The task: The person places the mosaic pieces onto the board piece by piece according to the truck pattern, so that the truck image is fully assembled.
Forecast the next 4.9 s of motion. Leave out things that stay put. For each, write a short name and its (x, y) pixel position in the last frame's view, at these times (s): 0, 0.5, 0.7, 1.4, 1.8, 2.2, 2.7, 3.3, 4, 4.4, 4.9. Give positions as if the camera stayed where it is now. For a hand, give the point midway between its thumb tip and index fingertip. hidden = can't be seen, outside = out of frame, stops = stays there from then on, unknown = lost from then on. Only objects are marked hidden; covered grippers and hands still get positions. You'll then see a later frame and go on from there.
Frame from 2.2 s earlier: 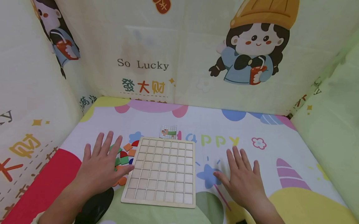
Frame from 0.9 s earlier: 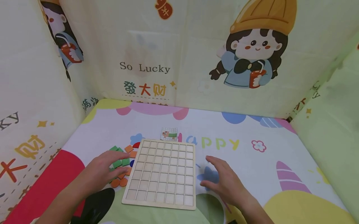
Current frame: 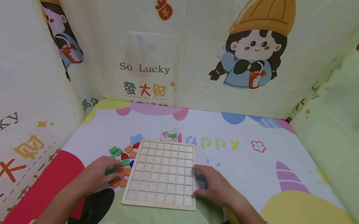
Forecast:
orange square mosaic tile: (121, 175) (121, 174) (121, 174) (123, 173) (124, 171) (130, 172) (135, 174) stops
left hand: (121, 176) (119, 178) (119, 178) (121, 178) (123, 176) (128, 177) (135, 179) (136, 178) (137, 178) (127, 175) (121, 176)

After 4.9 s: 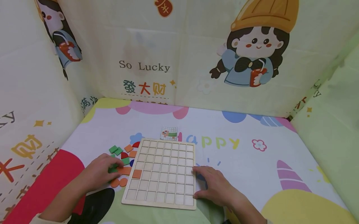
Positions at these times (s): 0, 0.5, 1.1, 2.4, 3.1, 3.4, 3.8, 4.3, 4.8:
orange square mosaic tile: (121, 170) (121, 170) (121, 171) (129, 170) (142, 171) (145, 173) stops
left hand: (121, 175) (120, 175) (120, 176) (130, 174) (144, 173) (147, 174) stops

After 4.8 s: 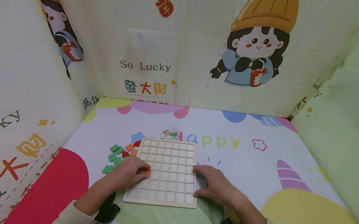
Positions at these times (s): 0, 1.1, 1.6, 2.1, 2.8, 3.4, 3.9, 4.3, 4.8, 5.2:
left hand: (147, 175) (131, 170) (128, 172) (126, 173) (127, 173) (127, 173) (127, 173) (127, 172) (130, 172) (133, 171)

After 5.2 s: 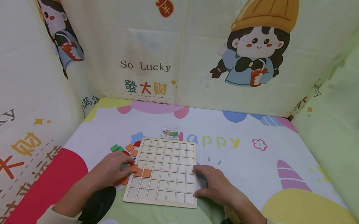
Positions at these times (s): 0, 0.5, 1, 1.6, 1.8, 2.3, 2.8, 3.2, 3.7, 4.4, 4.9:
orange square mosaic tile: (134, 168) (139, 171) (145, 171) (150, 172) (153, 172) (156, 174) stops
left hand: (132, 171) (137, 174) (143, 173) (151, 173) (153, 173) (154, 175) stops

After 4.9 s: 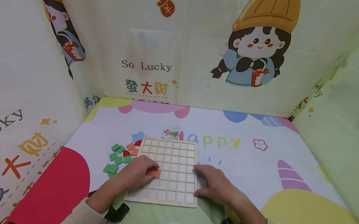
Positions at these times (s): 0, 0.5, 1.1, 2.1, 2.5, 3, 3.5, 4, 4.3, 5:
left hand: (156, 174) (151, 170) (134, 160) (130, 147) stops

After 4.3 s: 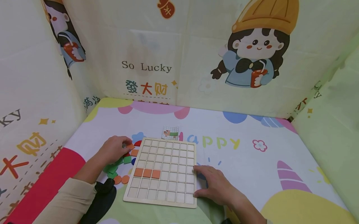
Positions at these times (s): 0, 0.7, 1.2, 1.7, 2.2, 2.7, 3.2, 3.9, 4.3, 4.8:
orange square mosaic tile: (131, 147) (130, 146) (130, 142) (136, 146) (143, 151) (149, 154) (153, 158) (155, 160) (155, 163) (157, 164)
left hand: (130, 148) (129, 148) (128, 144) (134, 148) (141, 153) (147, 156) (150, 159) (154, 162) stops

